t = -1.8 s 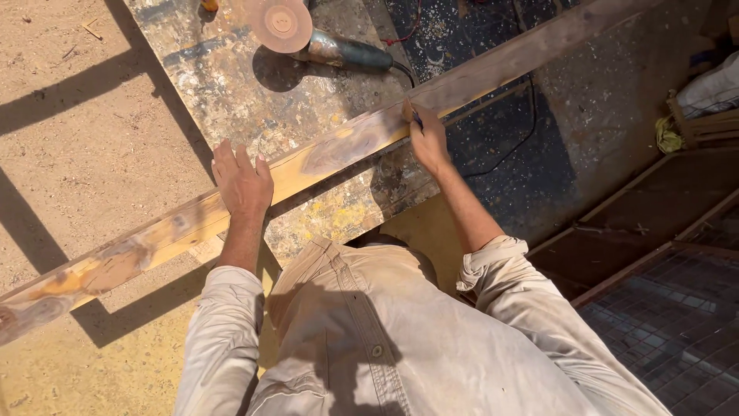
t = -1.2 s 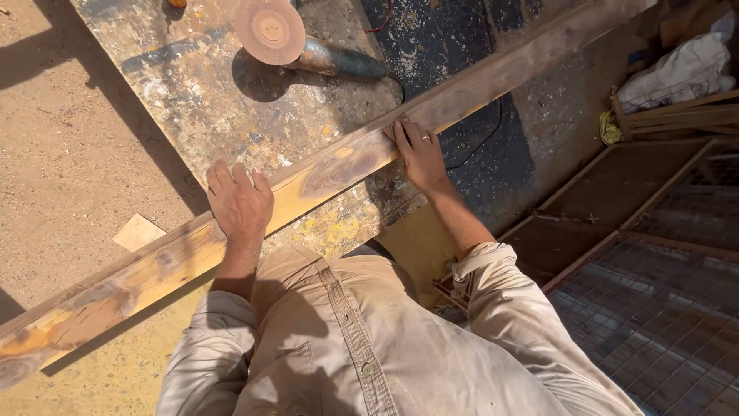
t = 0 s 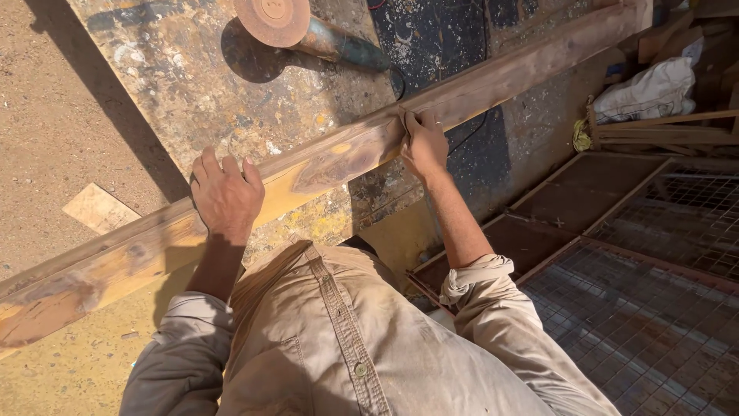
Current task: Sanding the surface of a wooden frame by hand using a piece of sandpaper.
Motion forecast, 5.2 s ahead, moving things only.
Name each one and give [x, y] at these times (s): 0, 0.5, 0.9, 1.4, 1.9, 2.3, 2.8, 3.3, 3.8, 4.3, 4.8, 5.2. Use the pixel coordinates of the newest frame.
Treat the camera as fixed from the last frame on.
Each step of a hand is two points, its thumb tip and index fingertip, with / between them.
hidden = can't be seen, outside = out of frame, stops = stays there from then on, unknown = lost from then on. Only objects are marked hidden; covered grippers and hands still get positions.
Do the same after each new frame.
small blue and brown sandpaper piece: [404, 122] [385, 141] [407, 123] [397, 132] [417, 114] [384, 137] [395, 112] [415, 97] [432, 121] [413, 119] [428, 107] [443, 105]
left hand: [248, 164]/[228, 163] [248, 164]/[230, 164] [247, 164]/[229, 165] [250, 166]/[234, 169] [246, 165]/[231, 169] [244, 164]/[231, 166] [243, 164]/[228, 166] [241, 167]/[231, 178] stops
right hand: [410, 137]/[406, 112] [396, 158]/[391, 139] [418, 141]/[404, 124] [414, 150]/[400, 124] [421, 126]/[414, 111] [396, 158]/[385, 133] [409, 113]/[391, 112] [420, 92]/[406, 99] [446, 136]/[434, 114] [429, 139]/[415, 114] [442, 128]/[426, 110] [454, 128]/[442, 102]

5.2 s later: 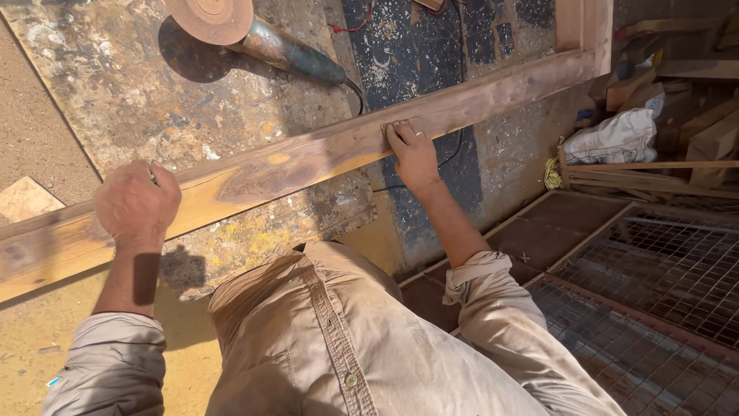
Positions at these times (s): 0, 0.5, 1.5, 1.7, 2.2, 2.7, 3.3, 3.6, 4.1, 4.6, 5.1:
long wooden frame: [277, 171] [278, 176] [277, 177] [276, 176] [279, 174] [277, 177] [279, 180] [278, 179] [279, 179] [289, 178] [297, 175]
small blue and brown sandpaper piece: [389, 131] [408, 137] [387, 132] [369, 139] [375, 138] [351, 152] [348, 152] [334, 163] [338, 149] [392, 182] [408, 221]
left hand: [156, 170]/[150, 187] [157, 171]/[150, 183] [160, 173]/[152, 192] [160, 173]/[151, 191] [160, 173]/[152, 187] [161, 174]/[152, 187] [163, 177]/[155, 187] [163, 174]/[152, 184] [161, 175]/[152, 183] [309, 181]/[303, 173] [333, 161]/[338, 159]
right hand: [401, 155]/[387, 127] [423, 155]/[407, 133] [397, 141]/[386, 124] [380, 152]/[368, 133] [388, 157]/[372, 139] [370, 178]/[353, 151] [356, 164]/[347, 145] [344, 176]/[332, 158] [350, 170]/[340, 143] [393, 196]/[398, 174] [413, 232]/[415, 215]

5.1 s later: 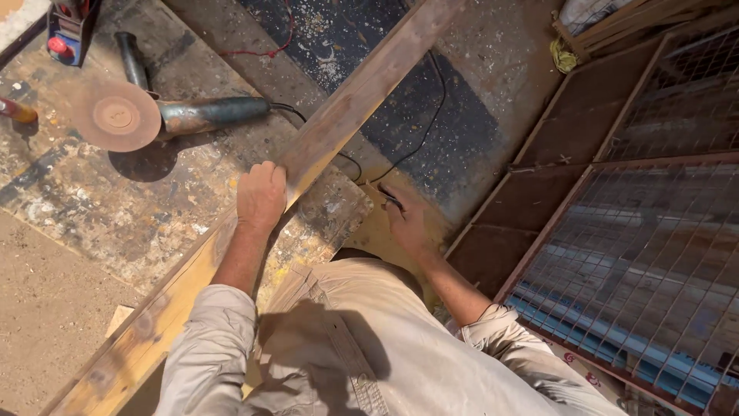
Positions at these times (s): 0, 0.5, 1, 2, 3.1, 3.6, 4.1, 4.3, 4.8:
long wooden frame: [256, 208] [260, 205] [247, 225] [250, 220] stops
small blue and brown sandpaper piece: [382, 194] [374, 194] [355, 199] [279, 161] [285, 153] [326, 146] [293, 168] [300, 171] [294, 152]
left hand: [282, 179]/[285, 175] [277, 182]/[272, 185] [189, 215]/[170, 207] [171, 251]/[162, 259] [174, 250]/[164, 258] [173, 247]/[169, 255] stops
right hand: [391, 202]/[386, 185] [381, 203]/[375, 186] [363, 203]/[360, 195] [293, 155]/[273, 160] [298, 138]/[268, 132] [338, 149]/[326, 137] [315, 181]/[292, 162] [320, 184]/[299, 166] [308, 161]/[291, 145]

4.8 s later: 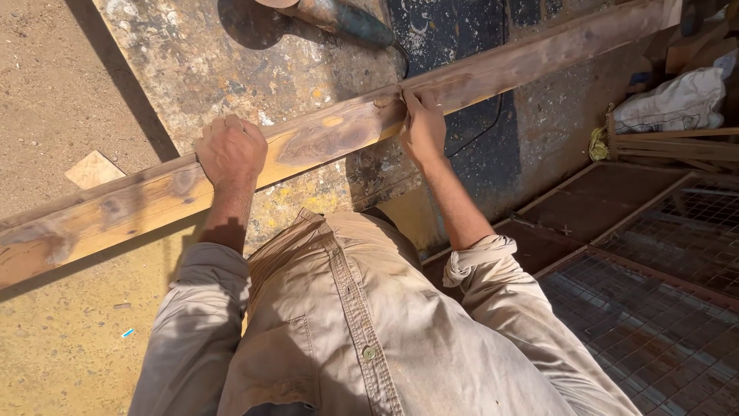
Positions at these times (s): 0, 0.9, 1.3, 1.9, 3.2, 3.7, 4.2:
small blue and brown sandpaper piece: [404, 97] [378, 114] [384, 129] [380, 109] [491, 146] [479, 76] [490, 72]
left hand: [243, 122]/[237, 129] [243, 121]/[237, 129] [243, 123]/[236, 127] [241, 123]/[235, 130] [244, 124]/[241, 140] [234, 129]/[236, 141] [234, 135]/[234, 144]
right hand: [411, 113]/[405, 89] [393, 138]/[380, 105] [410, 144]/[389, 126] [390, 121]/[379, 101] [482, 154]/[492, 136] [491, 102]/[484, 74] [499, 99]/[490, 76]

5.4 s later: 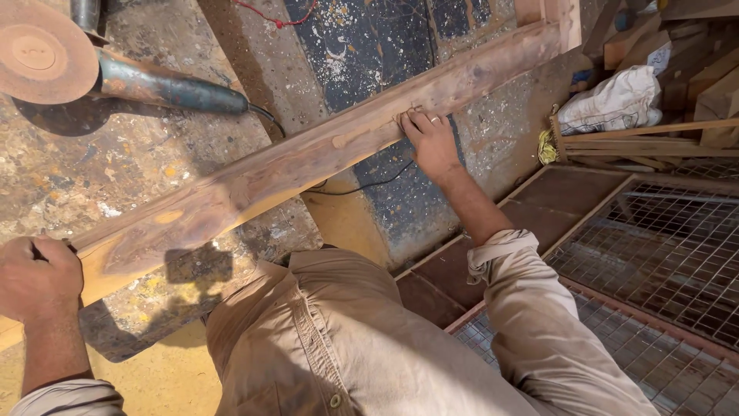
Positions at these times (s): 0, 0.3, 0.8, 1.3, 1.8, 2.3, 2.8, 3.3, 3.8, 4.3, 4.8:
long wooden frame: [171, 229] [169, 230] [164, 228] [177, 226] [172, 227] [172, 229] [173, 225] [163, 235] [165, 245] [180, 257] [182, 238]
small blue and brown sandpaper piece: [405, 117] [419, 109] [431, 113] [314, 173] [235, 200] [234, 197] [251, 219] [270, 191] [351, 246] [365, 257] [362, 242]
left hand: [43, 250]/[47, 259] [37, 251]/[45, 257] [40, 250]/[50, 258] [40, 252]/[46, 261] [35, 245]/[43, 256] [37, 244]/[40, 252] [39, 239]/[41, 248] [37, 251]/[29, 252] [274, 226]/[259, 201] [281, 226]/[275, 218] [156, 249]/[150, 243]
right hand: [416, 138]/[404, 110] [429, 128]/[416, 105] [450, 128]/[435, 107] [329, 179]/[314, 167] [260, 217]/[233, 193] [259, 224]/[235, 194] [273, 229]/[252, 212] [291, 200]/[272, 185] [361, 253]/[350, 236] [377, 268]/[367, 251] [366, 254]/[357, 234]

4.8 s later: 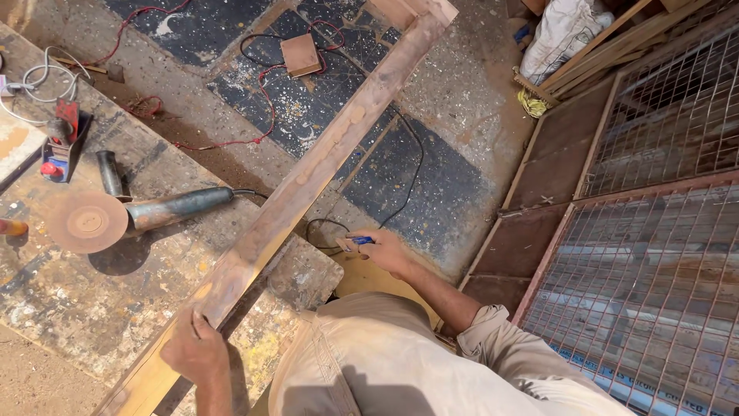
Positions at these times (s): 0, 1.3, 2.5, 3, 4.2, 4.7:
long wooden frame: [214, 298] [201, 313] [206, 300] stops
small blue and brown sandpaper piece: [354, 242] [271, 234] [245, 244] [230, 270] [217, 279] [242, 269]
left hand: [197, 313]/[191, 311] [128, 328]/[125, 334] stops
right hand: [361, 249]/[348, 237] [280, 246]/[271, 235] [247, 244]/[238, 235] [244, 276]/[226, 263] [235, 281]/[221, 285] [248, 270]/[242, 271]

